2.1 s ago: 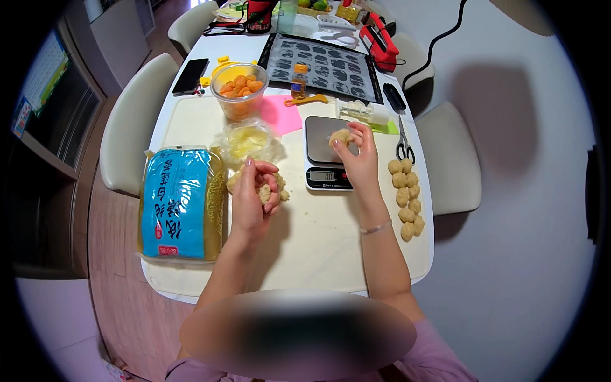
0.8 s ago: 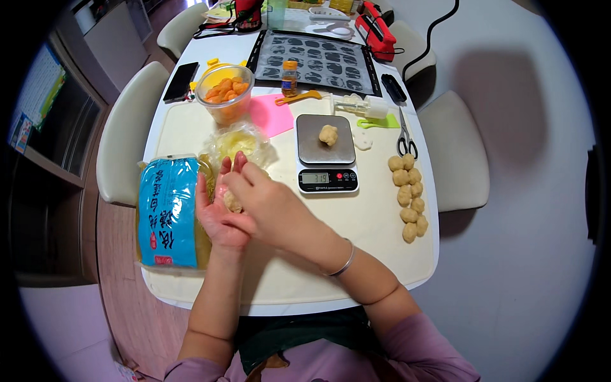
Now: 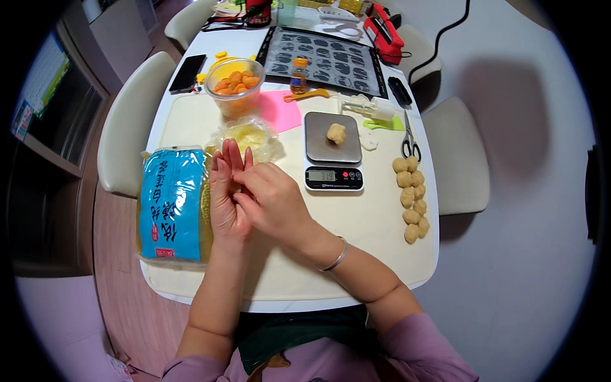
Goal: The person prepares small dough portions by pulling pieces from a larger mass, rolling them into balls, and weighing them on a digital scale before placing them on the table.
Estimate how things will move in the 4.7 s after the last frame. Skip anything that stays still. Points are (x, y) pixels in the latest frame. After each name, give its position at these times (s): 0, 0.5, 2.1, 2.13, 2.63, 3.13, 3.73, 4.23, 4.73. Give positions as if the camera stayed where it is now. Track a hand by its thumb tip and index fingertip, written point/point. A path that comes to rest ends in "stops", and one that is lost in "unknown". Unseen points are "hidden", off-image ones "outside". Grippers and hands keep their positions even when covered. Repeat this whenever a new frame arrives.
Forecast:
small rough dough lump: (236, 187) (233, 185) (227, 186) (226, 185) (222, 187) (224, 186) (225, 186) (243, 187) hidden
left hand: (217, 166)/(216, 153) (213, 162)/(215, 147) (208, 166)/(219, 155) (206, 166)/(218, 155) (203, 168)/(213, 154) (204, 168)/(215, 154) (205, 168)/(215, 155) (221, 165)/(231, 153) (231, 167)/(237, 153)
right hand: (240, 197)/(240, 181) (236, 186)/(235, 172) (256, 227)/(265, 222) (255, 232)/(262, 226) (243, 256)/(246, 251) (245, 259)/(250, 256) (239, 259)/(251, 252) (248, 199)/(253, 184) (249, 192)/(252, 185)

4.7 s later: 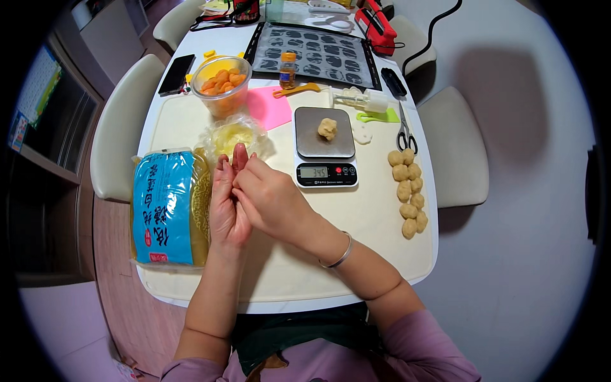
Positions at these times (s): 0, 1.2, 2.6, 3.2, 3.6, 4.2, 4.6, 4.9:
pale dough ball: (327, 129) (327, 129) (327, 129) (341, 114) (348, 126) hidden hidden hidden
right hand: (237, 192)/(241, 185) (337, 115)/(339, 121) (342, 114)/(355, 112) (327, 117)/(330, 108) (325, 111)/(330, 119) (321, 109)/(325, 146) (331, 106)/(337, 136) (306, 81)/(305, 81)

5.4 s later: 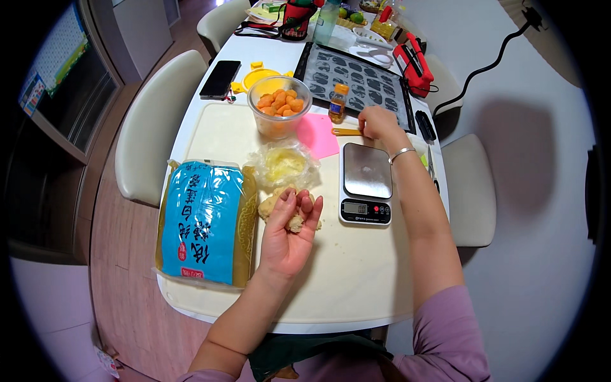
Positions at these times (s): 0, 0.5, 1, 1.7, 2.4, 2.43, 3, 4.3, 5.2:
small orange-capped bottle: (338, 103) (337, 101) (340, 118) stops
right hand: (368, 129)/(362, 127) (331, 100)/(339, 97) (337, 121)/(342, 110) (410, 162)/(405, 193) (396, 236)/(388, 253) (397, 237)/(389, 258) (386, 240)/(375, 237) (390, 241)/(380, 263) (380, 248)/(371, 258)

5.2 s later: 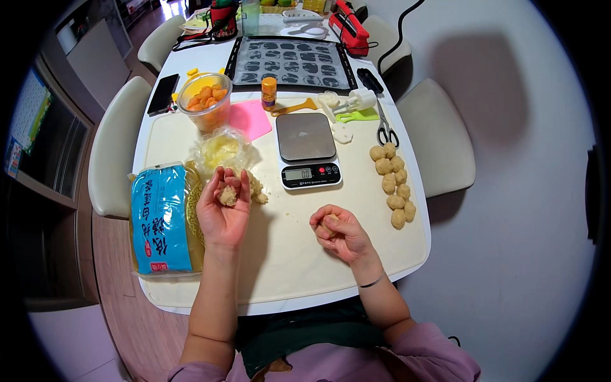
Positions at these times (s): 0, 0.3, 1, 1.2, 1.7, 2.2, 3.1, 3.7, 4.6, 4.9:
pale dough ball: (327, 227) (330, 228) (335, 230) (332, 226) (324, 216) (411, 223) (410, 232) stops
small rough dough lump: (227, 196) (226, 195) (225, 200) (223, 198) hidden hidden (209, 192) (205, 194) (199, 197) (205, 195)
left hand: (214, 177)/(218, 170) (213, 177)/(218, 170) (207, 178)/(219, 173) (206, 176)/(216, 176) (203, 174)/(218, 194) (199, 173)/(209, 196) (174, 177)/(199, 161) (214, 169)/(227, 164) (179, 175)/(191, 184) (186, 174)/(199, 180)
right hand: (332, 208)/(326, 221) (338, 203)/(345, 234) (343, 198)/(335, 227) (342, 198)/(344, 230) (327, 205)/(320, 207) (404, 229)/(415, 217) (276, 222)/(284, 208) (237, 209)/(229, 188) (235, 203)/(241, 185) (240, 201)/(242, 191)

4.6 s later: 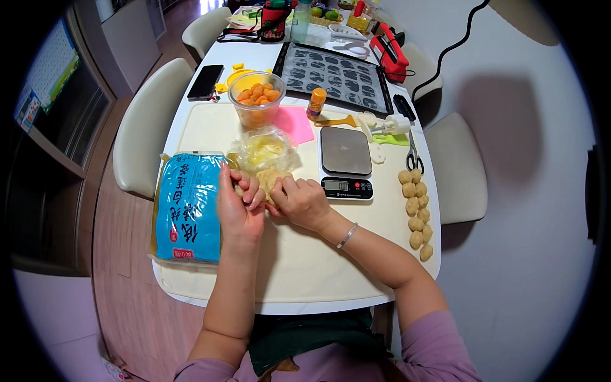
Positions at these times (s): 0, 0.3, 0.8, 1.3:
small rough dough lump: (241, 190) (246, 190) (258, 186) hidden
left hand: (222, 165)/(235, 175) (229, 165)/(243, 174) (238, 166)/(254, 172) (240, 170)/(267, 165)
right hand: (270, 203)/(280, 186) (276, 201)/(281, 192) (289, 178)/(287, 184) (260, 196)/(257, 176)

